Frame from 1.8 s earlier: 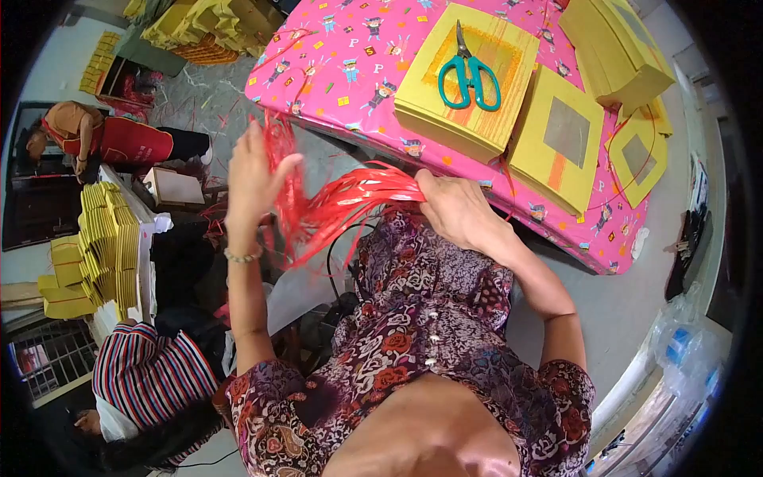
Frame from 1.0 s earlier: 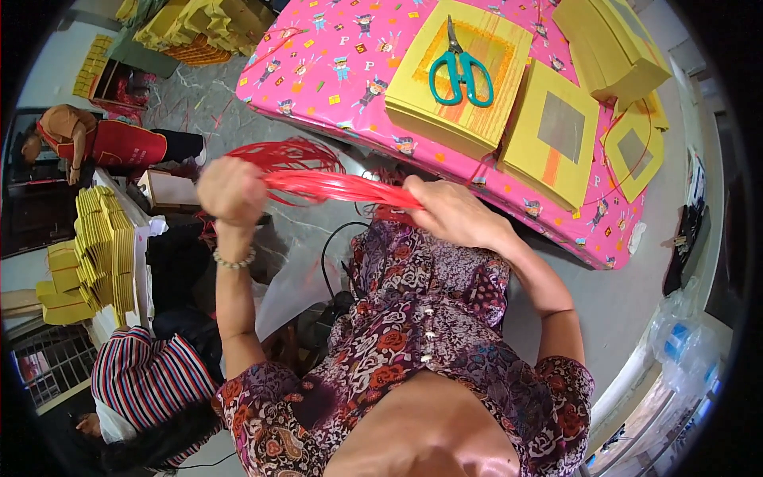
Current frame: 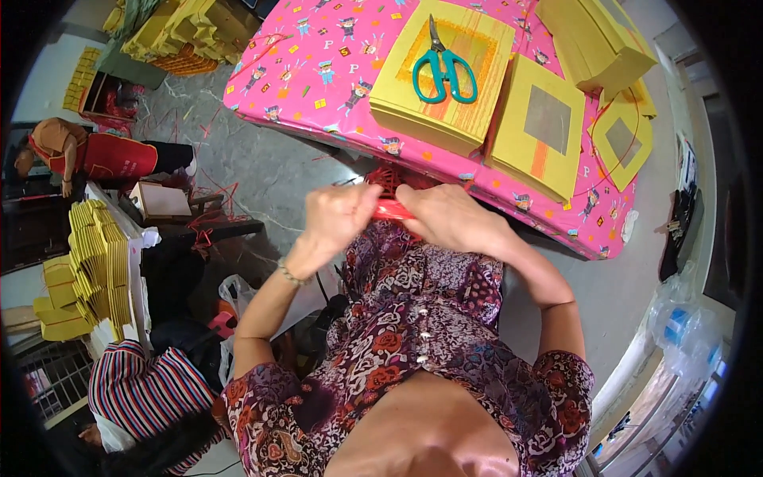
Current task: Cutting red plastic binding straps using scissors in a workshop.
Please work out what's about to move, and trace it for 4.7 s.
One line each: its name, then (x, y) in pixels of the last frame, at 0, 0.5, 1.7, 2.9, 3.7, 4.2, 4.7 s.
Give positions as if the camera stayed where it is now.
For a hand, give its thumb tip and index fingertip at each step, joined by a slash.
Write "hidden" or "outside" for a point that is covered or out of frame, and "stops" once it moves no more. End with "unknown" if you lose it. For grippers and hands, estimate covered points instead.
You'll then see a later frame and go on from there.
bundle of red plastic straps: (389, 209) (356, 180) (381, 206) (374, 97) (300, 82) (287, 161) (230, 184)
left hand: (377, 189)/(362, 204) (268, 168)/(270, 173) (383, 235)/(382, 195) (391, 128)/(399, 116) (324, 92)/(346, 121) (126, 70)/(166, 96) unknown
right hand: (412, 217)/(416, 207) (463, 197)/(468, 186) (434, 196)/(432, 188) (424, 61)/(407, 65) (382, 124)/(376, 102) (341, 210)/(338, 188) (410, 201)/(411, 185)

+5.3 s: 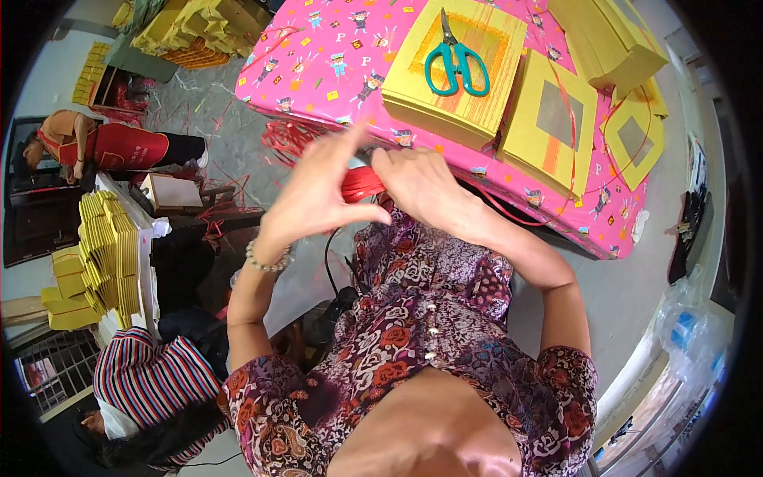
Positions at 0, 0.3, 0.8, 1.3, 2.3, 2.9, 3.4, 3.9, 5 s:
bundle of red plastic straps: (360, 182) (355, 182) (310, 166) (370, 181) (380, 194) (489, 210) (420, 189) (356, 120) (258, 125)
left hand: (383, 208)/(368, 116) (325, 190)/(340, 166) (203, 175)/(208, 151) (369, 191)/(371, 152) (297, 187)/(304, 171) (422, 252)/(447, 166) (414, 223)/(411, 242) (369, 140)/(385, 152) (273, 105)/(314, 142)
right hand: (390, 174)/(393, 166) (382, 180)/(380, 167) (431, 180)/(433, 165) (394, 177)/(392, 167) (481, 199)/(480, 194) (431, 227)/(430, 213) (470, 178)/(481, 157) (489, 101)/(485, 89) (348, 221)/(350, 157)

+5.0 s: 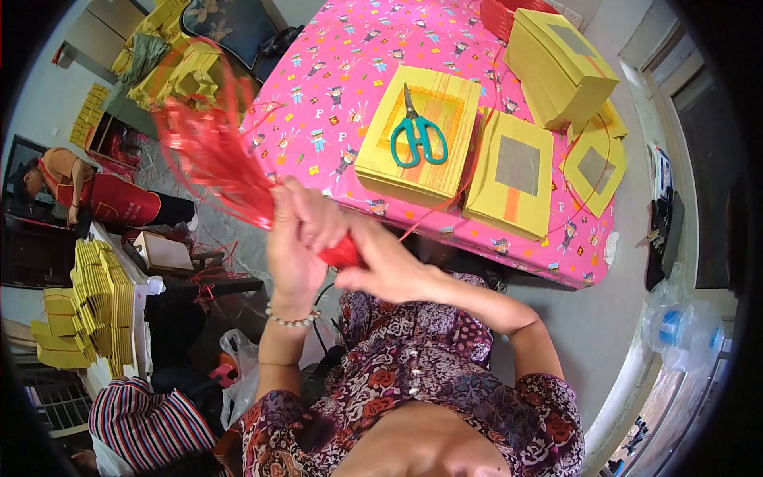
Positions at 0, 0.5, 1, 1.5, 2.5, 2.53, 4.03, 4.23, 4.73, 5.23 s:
bundle of red plastic straps: (256, 200) (227, 241) (312, 274) (323, 265) (281, 241) (280, 242) (350, 243) (356, 244) (308, 230) (340, 264)
left hand: (270, 187)/(304, 217) (49, 233)/(64, 258) (293, 235)/(261, 189) (341, 262)/(336, 244) (269, 257)/(268, 261) (270, 256)/(269, 260) (357, 268)/(354, 196) (334, 244)/(339, 230) (248, 240)/(251, 223) (358, 294)/(360, 224)
right hand: (334, 282)/(333, 227) (371, 255)/(370, 244) (372, 247)/(370, 240) (335, 243)/(337, 237) (421, 264)/(412, 255) (420, 265)/(411, 256) (357, 245)/(369, 234) (370, 255)/(381, 248) (379, 237)/(387, 223) (364, 265)/(363, 250)

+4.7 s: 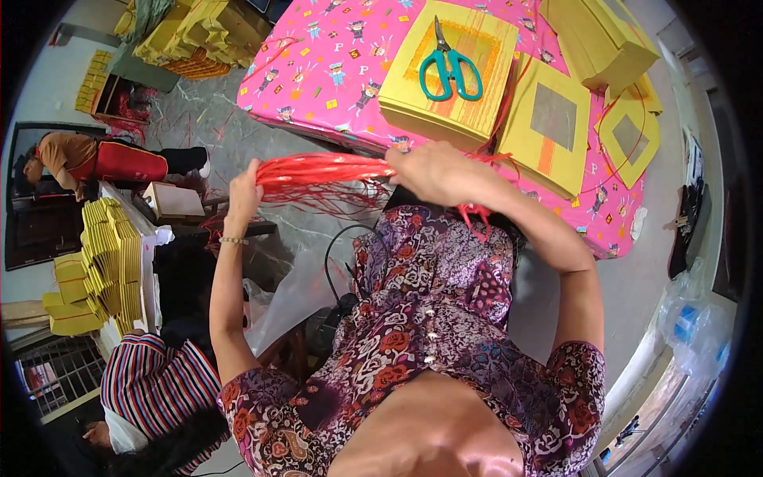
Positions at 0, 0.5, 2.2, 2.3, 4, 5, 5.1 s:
bundle of red plastic straps: (322, 171) (355, 207) (233, 142) (225, 145) (149, 171) (329, 220) (318, 228)
left hand: (257, 184)/(261, 165) (373, 241)/(379, 164) (258, 139)/(274, 128) (235, 138)/(257, 133) (21, 228)/(33, 252) (340, 209)/(352, 220) (347, 201)/(351, 205)
right hand: (399, 179)/(408, 165) (382, 209)/(381, 192) (281, 149)/(280, 112) (274, 160)/(275, 113) (291, 133)/(285, 117) (291, 266)/(290, 260) (288, 278)/(289, 273)

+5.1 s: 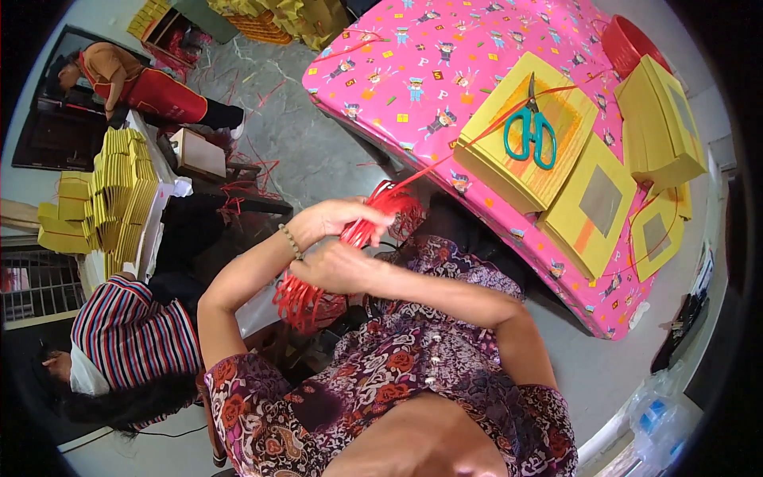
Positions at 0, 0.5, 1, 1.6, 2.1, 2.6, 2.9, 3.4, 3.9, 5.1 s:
bundle of red plastic straps: (354, 234) (307, 215) (352, 191) (345, 219) (361, 190) (328, 188) (325, 173) (290, 170) (278, 168) (316, 130)
left hand: (392, 217)/(392, 221) (356, 152)/(351, 162) (362, 197)/(357, 207) (326, 245)/(322, 252) (369, 213)/(371, 207) (357, 151)/(356, 154) (354, 116)/(357, 125) (308, 114)/(316, 120) (290, 121)/(300, 123) (304, 79)/(323, 98)
right hand: (309, 273)/(311, 268) (314, 290)/(299, 277) (352, 163)/(343, 168) (386, 161)/(383, 169) (341, 207)/(341, 220) (320, 235)/(327, 240) (324, 241)/(334, 239) (382, 165)/(380, 109) (421, 43)/(424, 45) (330, 136)/(336, 93)

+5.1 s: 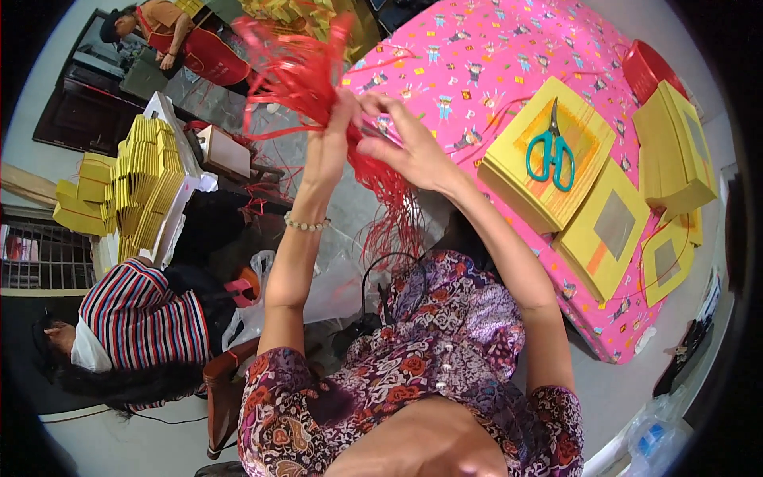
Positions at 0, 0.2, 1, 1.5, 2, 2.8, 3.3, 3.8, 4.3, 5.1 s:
bundle of red plastic straps: (352, 137) (341, 156) (285, 194) (345, 228) (361, 239) (347, 214) (368, 209) (371, 222) (352, 197) (319, 169)
left hand: (344, 88)/(360, 107) (286, 69)/(308, 105) (137, 141)/(148, 160) (329, 186)/(321, 169) (365, 198)/(359, 205) (397, 180)/(388, 188) (367, 228)/(368, 222) (340, 271)/(352, 253) (379, 181)/(376, 171) (344, 106)/(348, 114)
right hand: (364, 144)/(372, 104) (348, 202)/(353, 173) (384, 185)/(388, 177) (360, 220)/(366, 211) (362, 233)/(366, 229) (334, 276)/(327, 263) (367, 176)/(359, 185) (361, 183)/(361, 201) (345, 232)/(349, 234) (364, 254)/(373, 230)

